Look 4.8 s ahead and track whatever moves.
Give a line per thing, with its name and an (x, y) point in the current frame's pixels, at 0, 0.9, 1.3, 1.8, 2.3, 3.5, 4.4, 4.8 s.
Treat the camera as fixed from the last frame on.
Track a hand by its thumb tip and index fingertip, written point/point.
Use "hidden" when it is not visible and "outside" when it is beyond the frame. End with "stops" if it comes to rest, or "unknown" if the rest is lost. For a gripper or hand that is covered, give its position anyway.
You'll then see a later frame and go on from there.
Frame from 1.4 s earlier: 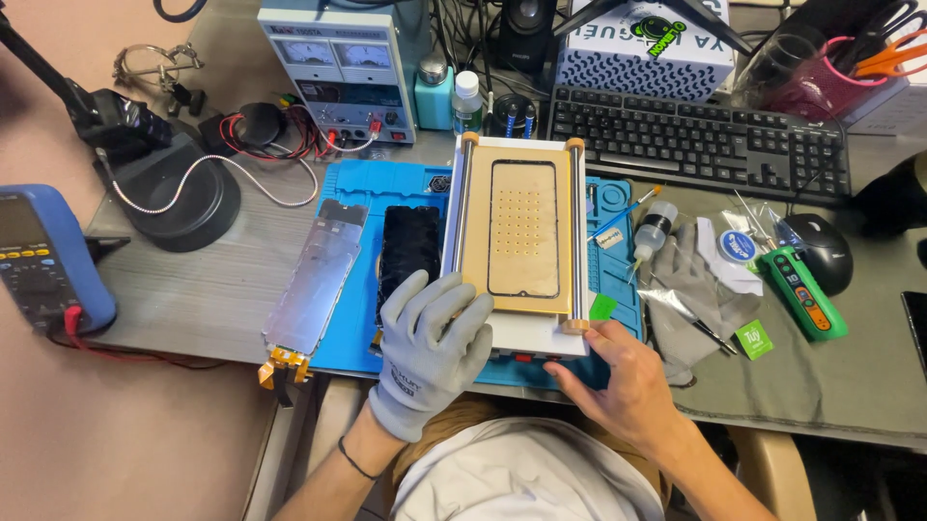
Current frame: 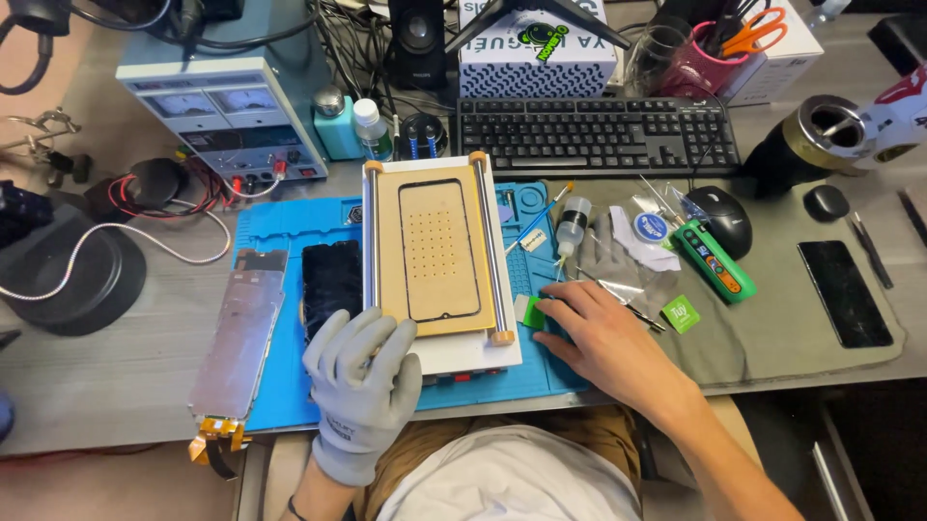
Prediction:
green-handled razor scraper: (532, 311) (500, 317) (487, 320) (487, 318) (486, 319) (474, 303) (474, 291) (478, 288)
left hand: (394, 345)/(411, 326) (469, 369)/(462, 349) (466, 364)/(456, 352) (465, 364)/(458, 350) (465, 365)/(458, 349) (461, 362)/(458, 352) (437, 367)/(443, 354) (433, 322)/(406, 297)
right hand: (537, 336)/(541, 306) (510, 334)/(512, 314) (495, 337)/(498, 316) (497, 337)/(497, 321) (493, 337)/(498, 319) (490, 326)/(483, 302) (493, 308)/(492, 294) (495, 305)/(498, 294)

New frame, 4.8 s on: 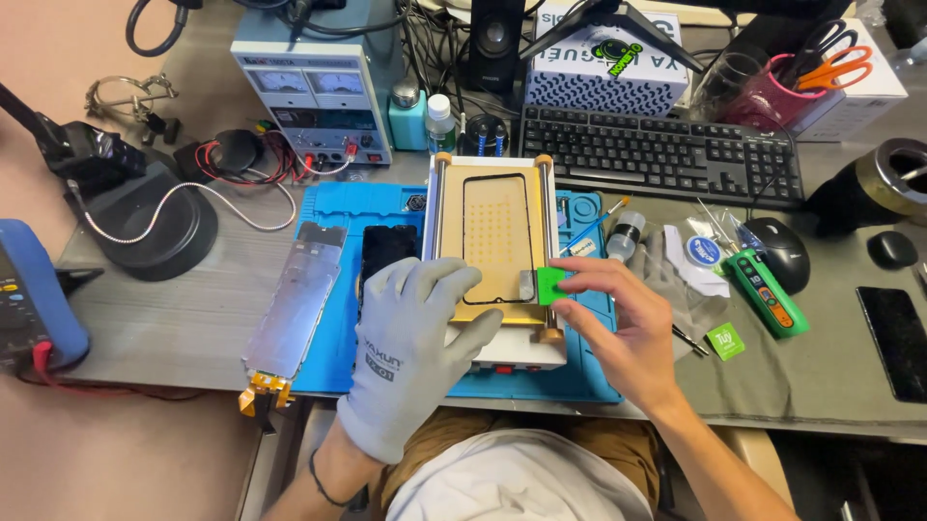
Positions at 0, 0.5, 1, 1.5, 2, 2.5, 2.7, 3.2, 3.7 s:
black-edged phone glass panel: (497, 239) (497, 233) (496, 234) (499, 221) (498, 175) (498, 246) (502, 246) (573, 331) (582, 345)
green-handled razor scraper: (543, 285) (555, 274) (542, 283) (539, 287) (559, 268) hidden hidden hidden hidden
left hand: (496, 312)/(476, 283) (484, 300)/(473, 262) (494, 302)/(487, 272) (496, 252)/(489, 236) (447, 203)/(484, 156) (403, 238)/(412, 209) (425, 244)/(444, 225) (480, 350)/(510, 326) (569, 433)/(501, 234)
right hand: (558, 303)/(562, 293) (575, 288)/(575, 277) (545, 301)/(551, 289) (552, 304)/(543, 297) (567, 294)/(571, 281) (589, 298)/(597, 282) (608, 322)/(592, 265) (663, 389)/(597, 255) (647, 419)/(649, 281)

